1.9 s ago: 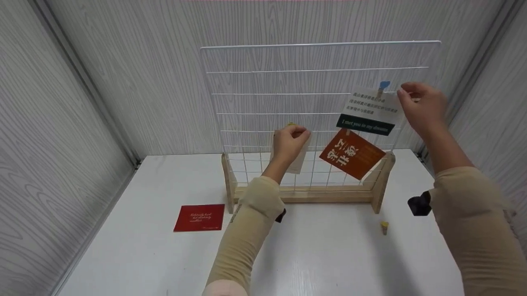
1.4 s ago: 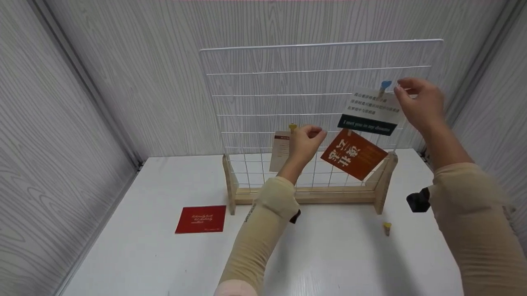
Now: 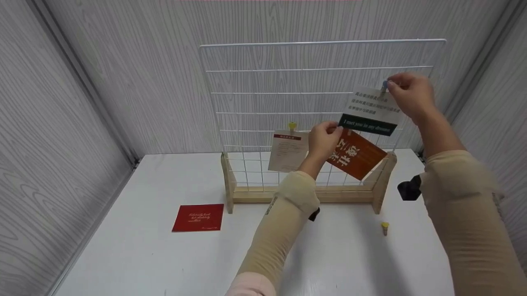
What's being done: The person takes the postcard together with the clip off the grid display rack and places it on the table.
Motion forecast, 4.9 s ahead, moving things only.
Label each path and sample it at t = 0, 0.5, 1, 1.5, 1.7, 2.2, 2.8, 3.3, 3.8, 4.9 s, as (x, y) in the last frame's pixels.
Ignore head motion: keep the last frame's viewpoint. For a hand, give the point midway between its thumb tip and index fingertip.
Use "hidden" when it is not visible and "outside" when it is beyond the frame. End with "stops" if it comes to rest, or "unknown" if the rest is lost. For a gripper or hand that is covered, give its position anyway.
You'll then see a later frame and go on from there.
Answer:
wooden clip with blue top: (384, 88) (384, 87) (384, 88) (385, 88) (387, 88) (390, 88) (391, 88) (391, 87) (398, 83) (411, 84)
right hand: (381, 78) (380, 76) (379, 76) (382, 76) (384, 75) (388, 75) (389, 75) (389, 75) (396, 70) (411, 71)

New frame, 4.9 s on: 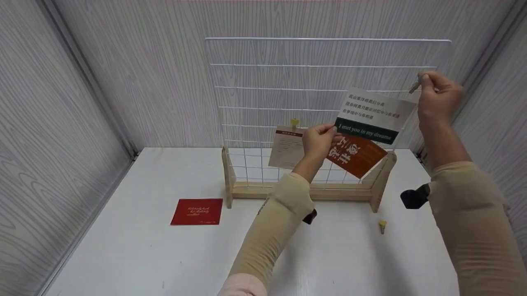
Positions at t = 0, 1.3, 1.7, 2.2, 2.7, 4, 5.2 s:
white and green postcard: (373, 116) (363, 126) (360, 128) (356, 135) (347, 138) (325, 149) (310, 162)
wooden clip with blue top: (416, 84) (417, 95) (416, 100) (414, 108) (412, 114) (415, 131) (419, 146)
left hand: (333, 122) (323, 132) (321, 135) (317, 141) (311, 145) (291, 157) (278, 169)
right hand: (416, 71) (416, 83) (417, 87) (416, 95) (412, 102) (415, 119) (422, 135)

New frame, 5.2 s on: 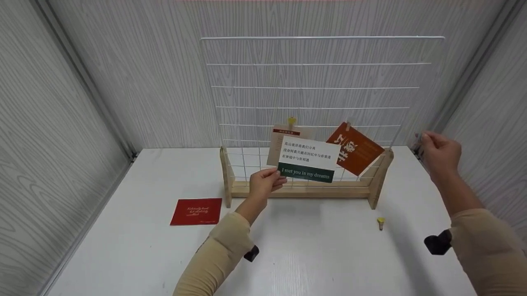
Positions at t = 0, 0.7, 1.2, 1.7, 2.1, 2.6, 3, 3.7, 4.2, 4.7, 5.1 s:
white and green postcard: (308, 160) (295, 164) (287, 172) (280, 179) (273, 185) (267, 193) (263, 196) (255, 202) (250, 209) (250, 212) (251, 215)
wooden clip with blue top: (416, 142) (418, 152) (420, 159) (419, 167) (419, 173) (414, 180) (415, 186) (411, 197) (406, 207) (405, 212) (401, 219)
left hand: (276, 167) (265, 173) (259, 180) (252, 187) (246, 192) (241, 200) (237, 203) (230, 209) (225, 215) (223, 218) (225, 220)
right hand: (418, 131) (420, 140) (422, 148) (419, 157) (419, 163) (413, 171) (413, 176) (410, 187) (406, 197) (405, 203) (400, 208)

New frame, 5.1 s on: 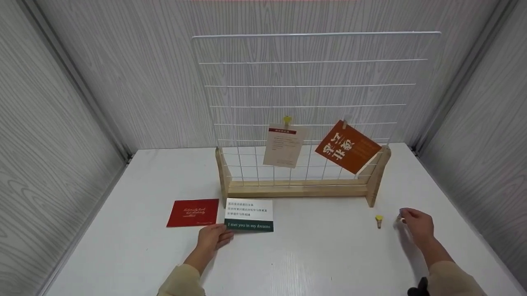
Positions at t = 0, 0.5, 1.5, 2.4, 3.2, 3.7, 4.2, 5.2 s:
wooden clip with blue top: (399, 216) (393, 222) stops
left hand: (222, 221) (221, 223) (221, 226) (220, 226) (219, 228) (219, 228) (215, 222) (218, 192)
right hand: (398, 205) (394, 212) (392, 216) (393, 216) (393, 216) (394, 216) (403, 211) (428, 174)

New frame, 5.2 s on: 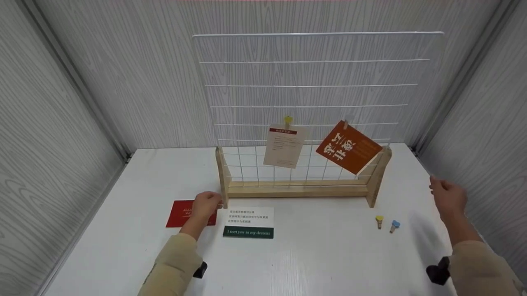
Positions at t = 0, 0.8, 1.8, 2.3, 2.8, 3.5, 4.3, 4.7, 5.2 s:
left hand: (218, 192) (223, 174) (238, 163) (249, 158) (256, 157) (257, 153) (259, 150) stops
right hand: (429, 175) (423, 152) (394, 124) (373, 120) (349, 120) (327, 120) (303, 120) (296, 120) (289, 118)

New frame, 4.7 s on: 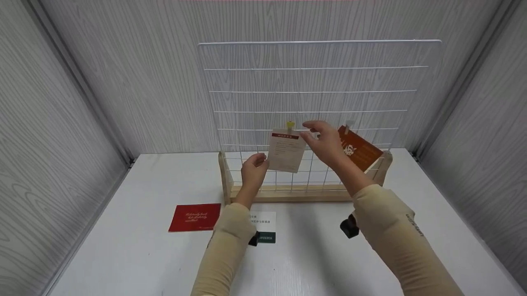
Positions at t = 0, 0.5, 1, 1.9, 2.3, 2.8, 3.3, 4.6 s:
right hand: (298, 125) (291, 123) (288, 120) (286, 117) (284, 117) (284, 118) (286, 119) (289, 119)

